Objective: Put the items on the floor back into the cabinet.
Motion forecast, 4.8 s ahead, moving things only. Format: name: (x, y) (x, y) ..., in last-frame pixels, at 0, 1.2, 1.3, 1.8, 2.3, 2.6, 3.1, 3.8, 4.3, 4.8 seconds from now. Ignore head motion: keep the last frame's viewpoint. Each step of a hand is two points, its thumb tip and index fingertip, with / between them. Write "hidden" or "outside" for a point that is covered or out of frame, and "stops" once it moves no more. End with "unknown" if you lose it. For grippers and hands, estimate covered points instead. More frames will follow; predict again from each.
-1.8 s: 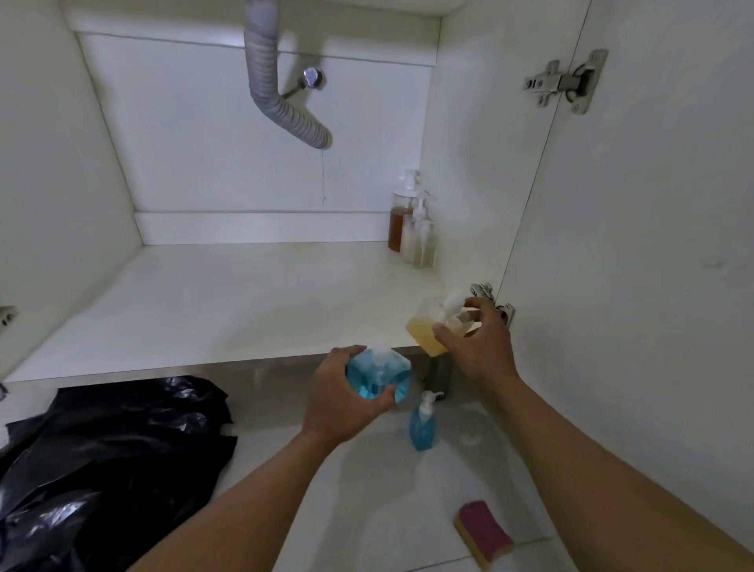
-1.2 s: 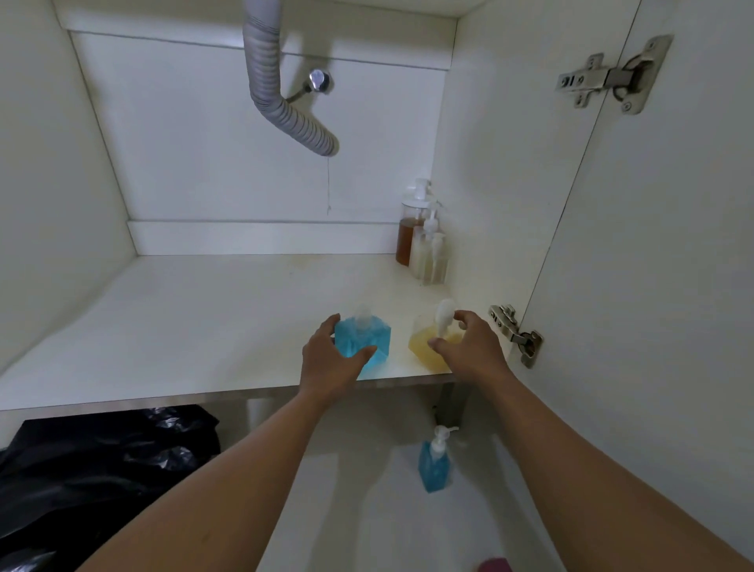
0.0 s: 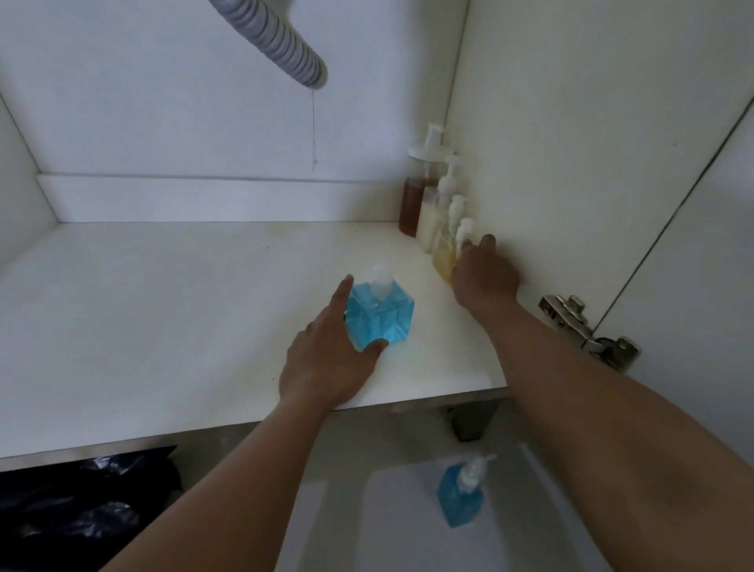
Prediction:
square blue soap pump bottle: (379, 311) (464, 288) (463, 287) (468, 276) stops
slim blue soap pump bottle: (462, 494) (462, 494) (462, 494) (462, 494) (462, 494) (462, 494) (464, 497) (488, 424) (471, 345) (484, 317)
pink and yellow sponge: outside outside outside outside outside outside outside (340, 367) (352, 331) (350, 330)
left hand: (388, 335)/(346, 273) (392, 345)/(369, 316) (391, 344)/(368, 315) (390, 344)/(370, 319) (463, 543)/(446, 503) outside outside (366, 418)/(328, 377) (358, 349)/(334, 326) (355, 349)/(330, 321)
right hand: (464, 262)/(468, 250) (463, 285)/(484, 268) (464, 290)/(475, 273) (474, 302)/(471, 260) (519, 418)/(499, 393) (503, 456)/(490, 435) (480, 492)/(478, 468) (510, 350)/(527, 338) (473, 277)/(500, 266) (456, 332)/(508, 299)

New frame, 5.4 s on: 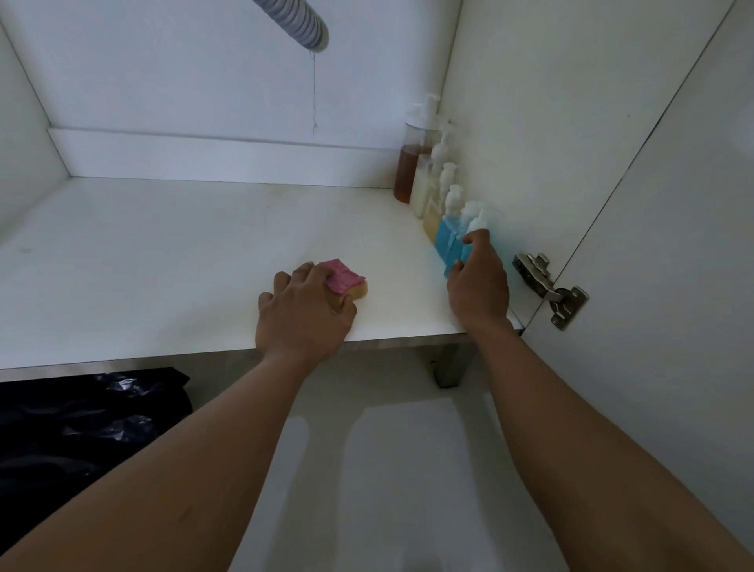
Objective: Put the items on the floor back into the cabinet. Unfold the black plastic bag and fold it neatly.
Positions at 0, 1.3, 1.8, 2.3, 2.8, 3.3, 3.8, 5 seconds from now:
pink and yellow sponge: (343, 280) (371, 269) (380, 200) (380, 190) stops
left hand: (348, 297)/(329, 271) (346, 285)/(333, 250) (351, 250)/(317, 224) (351, 251)/(317, 223) (338, 251)/(317, 241) (291, 354)/(291, 331) outside outside
right hand: (455, 257)/(467, 237) (396, 275)/(388, 264) (391, 206)/(393, 198) (395, 193)/(393, 190) (390, 251)/(384, 248) (385, 342)/(388, 328) (110, 382)/(92, 365) outside/(15, 459)

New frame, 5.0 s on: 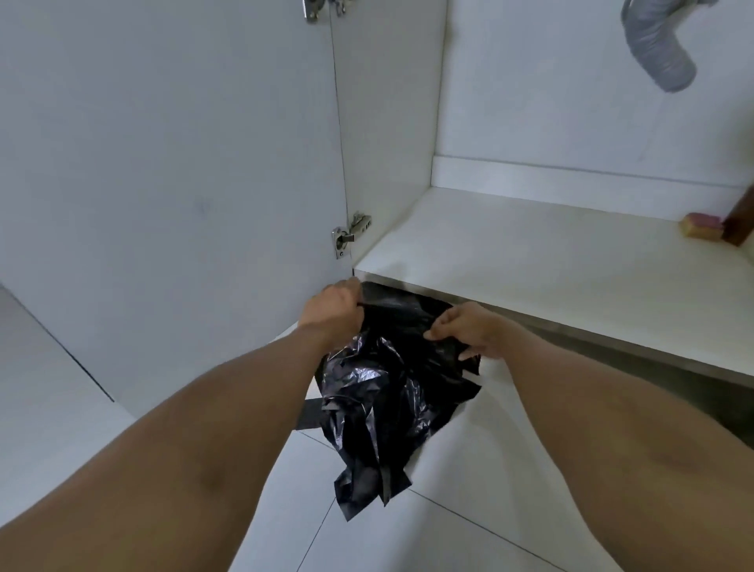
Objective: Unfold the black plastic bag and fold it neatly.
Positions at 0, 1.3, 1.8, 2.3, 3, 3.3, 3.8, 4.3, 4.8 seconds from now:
black plastic bag: (395, 354) (399, 287) (572, 410) (712, 431) outside outside outside outside outside
left hand: (355, 302)/(355, 303) (387, 199)/(370, 222) (490, 280)/(498, 279) (645, 307)/(649, 291) outside outside outside outside outside
right hand: (424, 338)/(431, 332) (447, 179)/(450, 203) (650, 340)/(675, 341) outside outside outside outside outside outside

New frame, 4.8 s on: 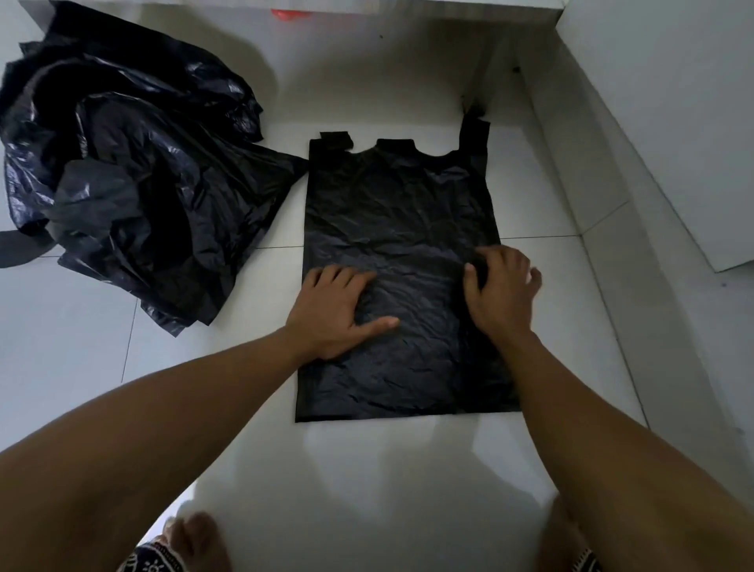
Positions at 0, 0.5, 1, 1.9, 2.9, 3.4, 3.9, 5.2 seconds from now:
black plastic bag: (403, 283) (405, 238) (396, 188) (386, 161) (409, 204) (413, 271) (395, 290) (441, 348)
left hand: (394, 317)/(374, 272) (387, 239)/(363, 202) (388, 239)/(362, 201) (388, 241)/(362, 202) (394, 243)/(364, 198) (369, 244)/(351, 211) (356, 285)/(333, 244) (130, 187)/(96, 151)
right hand: (472, 267)/(478, 256) (422, 200)/(425, 198) (417, 131)/(417, 124) (342, 115)/(334, 105) (454, 154)/(456, 149) (433, 252)/(447, 226) (420, 260)/(432, 242) (127, 86)/(119, 86)

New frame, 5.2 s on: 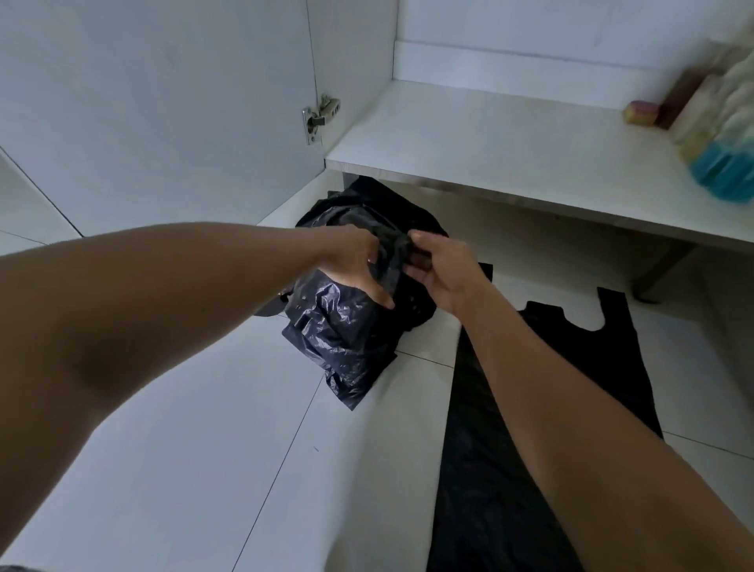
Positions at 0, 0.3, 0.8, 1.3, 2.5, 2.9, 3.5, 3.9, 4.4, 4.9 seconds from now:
black plastic bag: (365, 277) (392, 261) (465, 185) (571, 213) (578, 361) (585, 383) (574, 386) (571, 407) (550, 441) (533, 430)
pile of black plastic bags: (342, 336) (342, 336) (342, 336) (342, 336) (342, 336) (342, 336) (342, 336) (342, 336) (342, 336) (386, 283)
left hand: (394, 303)/(370, 271) (393, 190)/(365, 215) (464, 149)/(467, 181) (614, 167)/(608, 157) (530, 359)/(504, 316) (528, 331)/(506, 342) (527, 314)/(514, 306) (490, 366)/(491, 376) (504, 377)/(468, 365) (421, 356)/(418, 325)
right hand: (411, 241)/(404, 239) (444, 156)/(435, 161) (571, 42)/(492, 73) outside/(651, 252) (673, 446)/(656, 432) (656, 430)/(655, 408) (662, 444)/(648, 426) (666, 466)/(659, 458) (611, 439)/(637, 440) (547, 443)/(560, 415)

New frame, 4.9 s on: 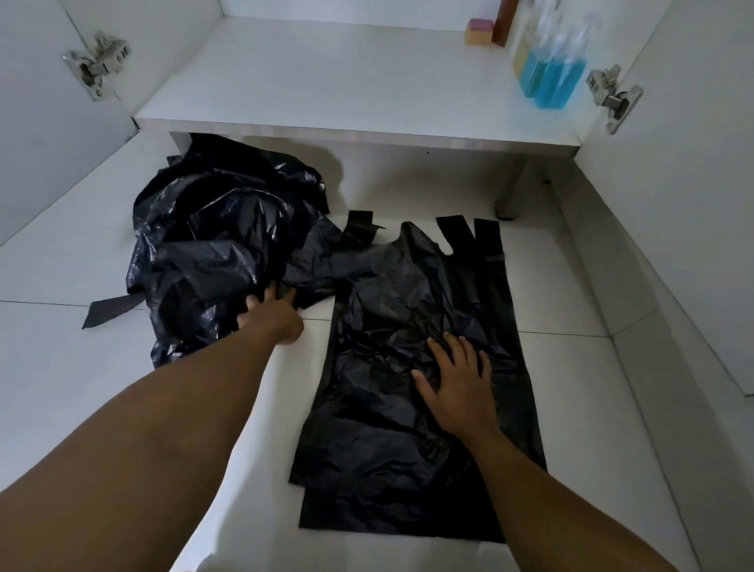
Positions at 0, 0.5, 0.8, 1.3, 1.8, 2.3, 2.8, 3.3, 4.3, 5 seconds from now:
black plastic bag: (406, 360) (405, 365) (415, 376) (417, 379) (426, 375) (427, 379) (425, 379) (419, 372) (432, 345) (434, 340)
left hand: (296, 316)/(291, 286) (350, 305)/(322, 269) (391, 393)/(387, 310) (390, 402)/(376, 322) (408, 412)/(390, 353) (410, 441)/(389, 372) (409, 440)/(387, 367) (396, 327)/(386, 308) (420, 323)/(390, 288) (422, 324)/(389, 289)
right hand: (416, 368)/(431, 340) (412, 371)/(432, 336) (443, 354)/(470, 335) (450, 362)/(475, 336) (433, 386)/(441, 370) (429, 391)/(437, 372) (540, 403)/(544, 389) (431, 343)/(425, 332) (466, 230)/(469, 220) (367, 232)/(359, 226)

